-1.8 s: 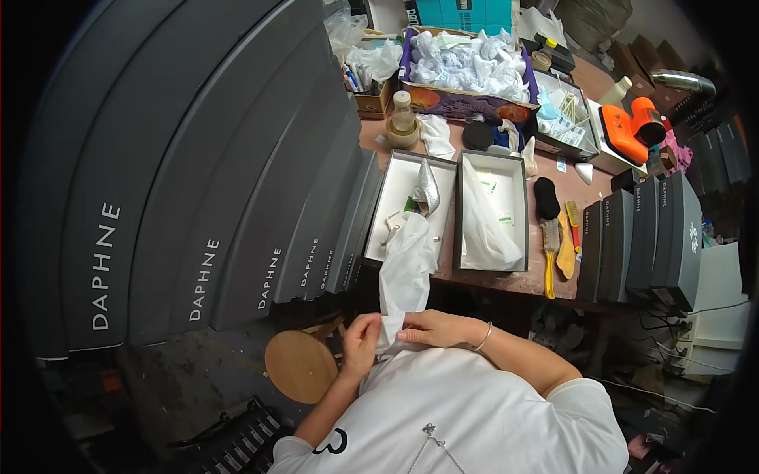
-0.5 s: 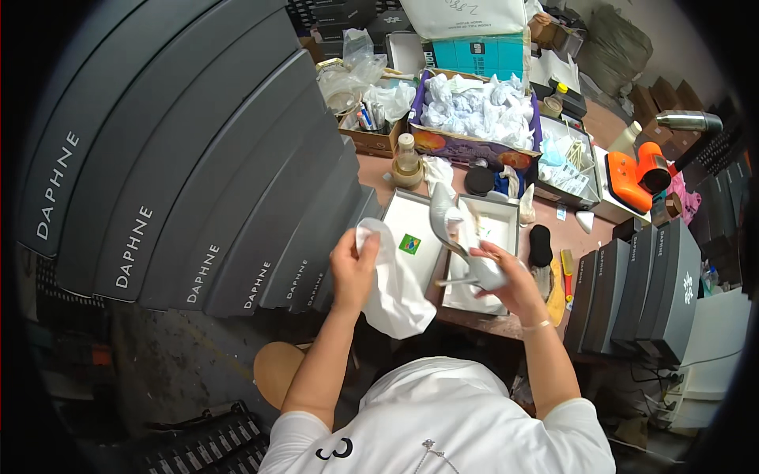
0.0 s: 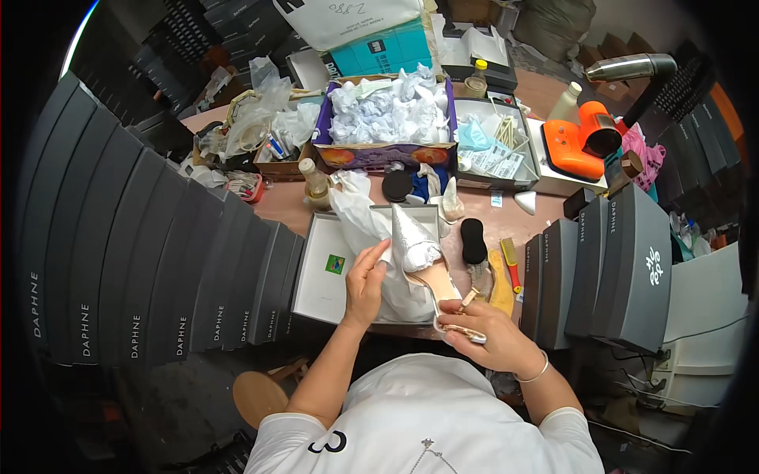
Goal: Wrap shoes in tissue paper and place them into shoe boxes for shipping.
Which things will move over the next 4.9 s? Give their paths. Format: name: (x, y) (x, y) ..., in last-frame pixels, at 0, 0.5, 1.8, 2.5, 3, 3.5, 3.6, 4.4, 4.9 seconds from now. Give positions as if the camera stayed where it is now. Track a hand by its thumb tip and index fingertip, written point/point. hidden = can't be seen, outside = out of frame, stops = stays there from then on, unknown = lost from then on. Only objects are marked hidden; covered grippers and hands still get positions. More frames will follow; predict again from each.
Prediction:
white tissue shoe bag: (370, 235) (367, 220) (382, 228) (374, 226) (371, 223) (414, 238) (409, 263) (414, 266) (382, 270)
silver high-heeled shoe: (432, 273) (414, 269) (480, 340) (411, 278) (422, 272) hidden hidden hidden hidden
left hand: (386, 265)/(381, 237) (412, 260)/(393, 234) (413, 265)/(410, 262) (380, 268)/(384, 241) (387, 267)/(397, 247) (408, 310)/(428, 298) (404, 312)/(425, 302) (373, 286)/(375, 277) (355, 302)/(363, 296)
right hand: (449, 340)/(444, 325) (409, 335)/(409, 320) (533, 354)/(492, 350) (457, 276)/(422, 273) (463, 275)/(434, 263) (419, 262)/(423, 238) (403, 265)/(414, 239) (450, 272)/(471, 245) (330, 338)/(314, 319)

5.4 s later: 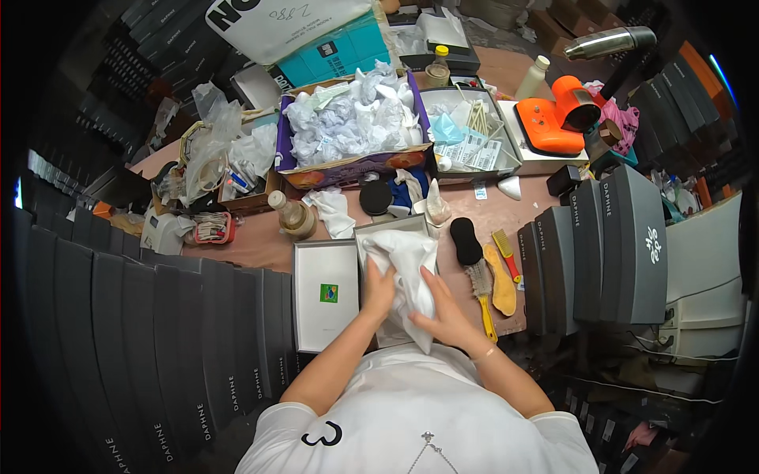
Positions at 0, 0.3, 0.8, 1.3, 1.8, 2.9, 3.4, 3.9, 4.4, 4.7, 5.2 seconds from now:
grey shoe box lid: (326, 295) (326, 295) (359, 294) (396, 301) (400, 306) (580, 429) (531, 417) hidden hidden hidden hidden
grey shoe box base: (400, 281) (400, 281) (400, 281) (397, 316) (401, 322) (571, 434) (516, 423) hidden hidden hidden hidden
left hand: (393, 268)/(388, 256) (371, 305)/(360, 296) (347, 355)/(353, 353) (366, 320)/(362, 309) (352, 325)/(371, 313) (586, 250)/(576, 254) (477, 343)/(475, 340) (407, 397)/(407, 389) (332, 405)/(331, 397) (347, 423)/(344, 404) (342, 312)/(354, 307)
right hand: (414, 317)/(422, 271) (434, 295)/(443, 262) (449, 328)/(457, 295) (423, 306)/(426, 310) (432, 343)/(452, 302) (559, 466)/(558, 450) (522, 442)/(523, 439) (516, 375)/(522, 355) unknown

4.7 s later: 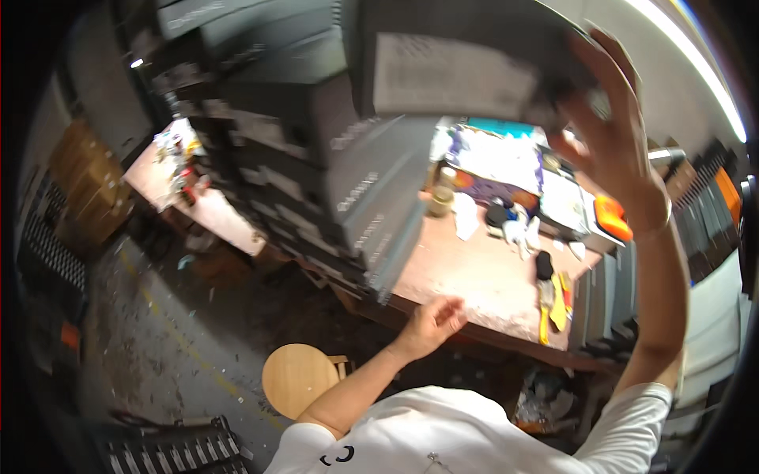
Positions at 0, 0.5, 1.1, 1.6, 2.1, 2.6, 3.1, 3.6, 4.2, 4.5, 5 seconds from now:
grey shoe box lid: (468, 24) (491, 273) (453, 252) (459, 249) stops
grey shoe box base: (463, 73) (486, 288) (509, 274) stops
silver high-heeled shoe: hidden hidden (519, 273) (526, 253) (510, 265) (474, 239) (475, 233) stops
silver high-heeled shoe: hidden hidden (536, 213) (536, 213) (536, 213) (506, 265) (531, 241) (515, 266) (498, 268) (494, 263) (483, 270)
crumpled white paper wad: hidden hidden hidden hidden hidden (485, 287) (501, 269) (492, 284) (500, 278) stops
crumpled white paper wad: hidden hidden hidden hidden (505, 272) (458, 241) stops
left hand: (462, 315)/(461, 303) (445, 276)/(450, 281) (438, 243)/(429, 234) (505, 228)/(501, 221) (491, 262)/(502, 280) (472, 255)/(467, 258) (495, 287)/(499, 291) (490, 293)/(493, 293) (460, 270)/(470, 283) (468, 271)/(475, 284) (455, 271)/(458, 285)
right hand: (554, 122)/(552, 92) (510, 326)/(521, 312) (489, 296)/(496, 280) (533, 268)/(529, 266) (505, 274)/(525, 244) (483, 323)/(490, 319) (509, 266)/(522, 246) (494, 292)/(502, 282) (482, 283)/(484, 277) (491, 291)/(489, 282) (474, 301)/(477, 302)

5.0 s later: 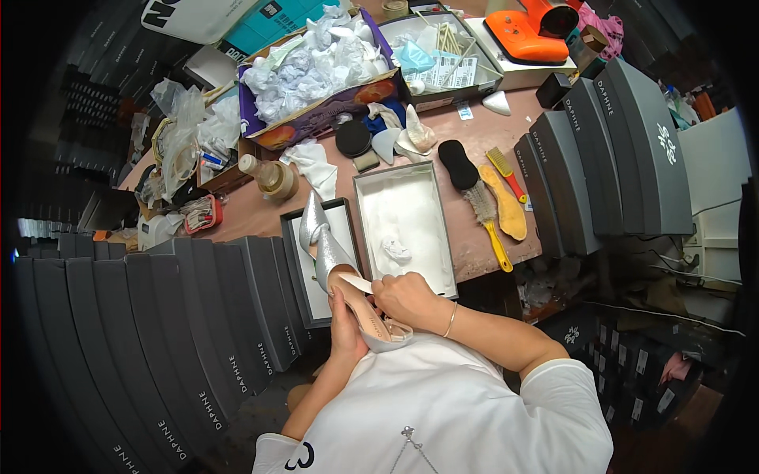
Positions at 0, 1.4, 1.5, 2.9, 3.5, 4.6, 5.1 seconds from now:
silver high-heeled shoe: (312, 228) (312, 228) (312, 228) hidden hidden (327, 259) (351, 254)
silver high-heeled shoe: (353, 294) (369, 288) (370, 287) (508, 212) stops
white tissue shoe bag: (408, 223) (408, 223) (408, 223) (315, 260) (290, 256) hidden hidden
white tissue sheet: hidden hidden hidden (402, 235) (411, 231) (381, 203) (381, 203)
crumpled white paper wad: (395, 249) (364, 275) (359, 269) hidden hidden hidden hidden
crumpled white paper wad: (316, 234) (316, 234) (316, 234) hidden hidden (332, 237) (410, 213)
left hand: (333, 288)/(356, 280) (352, 275)/(381, 272) (352, 276)/(384, 276) (276, 265)/(296, 245) (259, 257)/(276, 237) (346, 268)/(354, 261) (368, 272)/(375, 262)
right hand: (380, 302)/(385, 297) (372, 286)/(377, 265) (366, 277)/(371, 260) (412, 234)/(399, 214) (402, 218)/(395, 206) (344, 242)/(336, 234) (413, 221)/(417, 206)

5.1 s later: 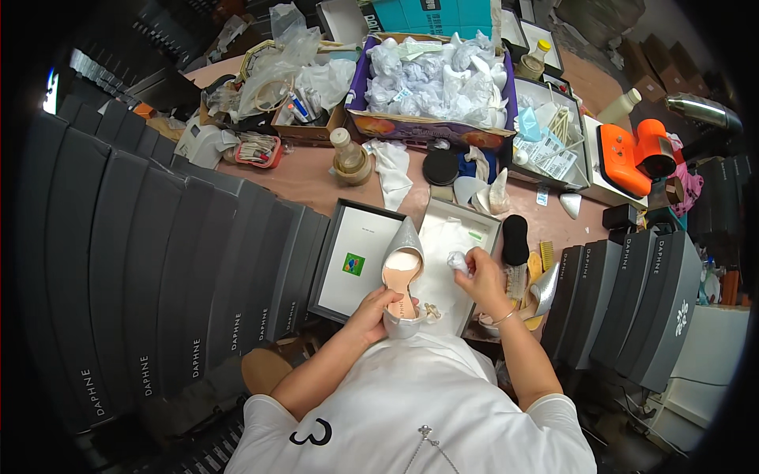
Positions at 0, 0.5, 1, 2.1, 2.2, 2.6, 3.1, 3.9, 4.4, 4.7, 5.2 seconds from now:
silver high-heeled shoe: (402, 280) (414, 290) (368, 263) (403, 293) (397, 297) (398, 289) (402, 276) (412, 291) (348, 257) (375, 237) (375, 237)
silver high-heeled shoe: (531, 301) (531, 301) (527, 301) (457, 300) (450, 303) (448, 297) (456, 289) (506, 270) (506, 270) (458, 266) (541, 344)
black polishing sponge: (515, 239) (515, 239) (515, 239) (515, 239) (515, 239) (515, 239) (515, 239) (433, 259) (472, 293) (480, 300) (486, 271)
crumpled white paper wad: (458, 262) (411, 265) (366, 245) hidden hidden hidden hidden hidden hidden hidden hidden
left hand: (398, 295)/(407, 288) (416, 307)/(416, 289) (359, 268)/(370, 269) (403, 293)/(430, 285) (397, 294)/(426, 287) (396, 300)/(425, 291) (403, 273)/(417, 270) (423, 289)/(424, 289) (367, 254)/(358, 250) (444, 245)/(434, 240) (464, 304)/(454, 273)
right hand: (457, 271)/(468, 261) (414, 274)/(420, 254) (512, 312)/(516, 294) (460, 292)/(451, 294) (457, 293)/(448, 298) (455, 297)/(446, 300) (452, 272)/(449, 277) (455, 282)/(439, 265) (474, 308)/(473, 285) (482, 313)/(487, 289) (500, 296)/(495, 267)

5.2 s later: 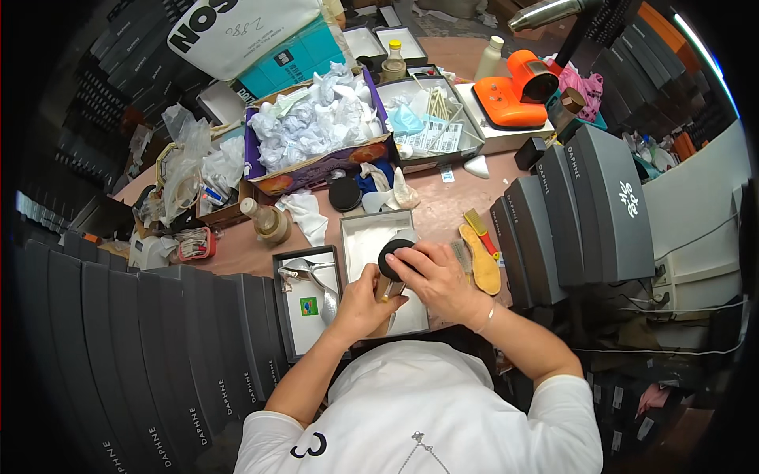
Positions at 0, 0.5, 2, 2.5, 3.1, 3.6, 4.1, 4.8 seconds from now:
silver high-heeled shoe: (388, 284) (311, 300) (350, 238) (314, 282) (284, 335) (290, 304) (288, 251) (234, 303)
black polishing sponge: (397, 260) (434, 236) (431, 230) stops
stained cream cleaning rag: (401, 192) (401, 192) (399, 192) (380, 283) (350, 337) (352, 339) (381, 319) (341, 325)
left hand: (403, 298)/(383, 276) (329, 262)/(333, 258) (342, 299)/(369, 298) (348, 278)/(376, 275) (333, 293)/(359, 283) (334, 301)/(353, 285) (304, 311)/(342, 299) (302, 318)/(332, 302)
right hand: (425, 275)/(402, 253) (430, 246)/(430, 219) (419, 207)/(408, 190) (386, 281)/(380, 269) (369, 321)/(362, 313) (349, 332)/(349, 328) (378, 312)/(381, 306) (342, 319)/(339, 316)

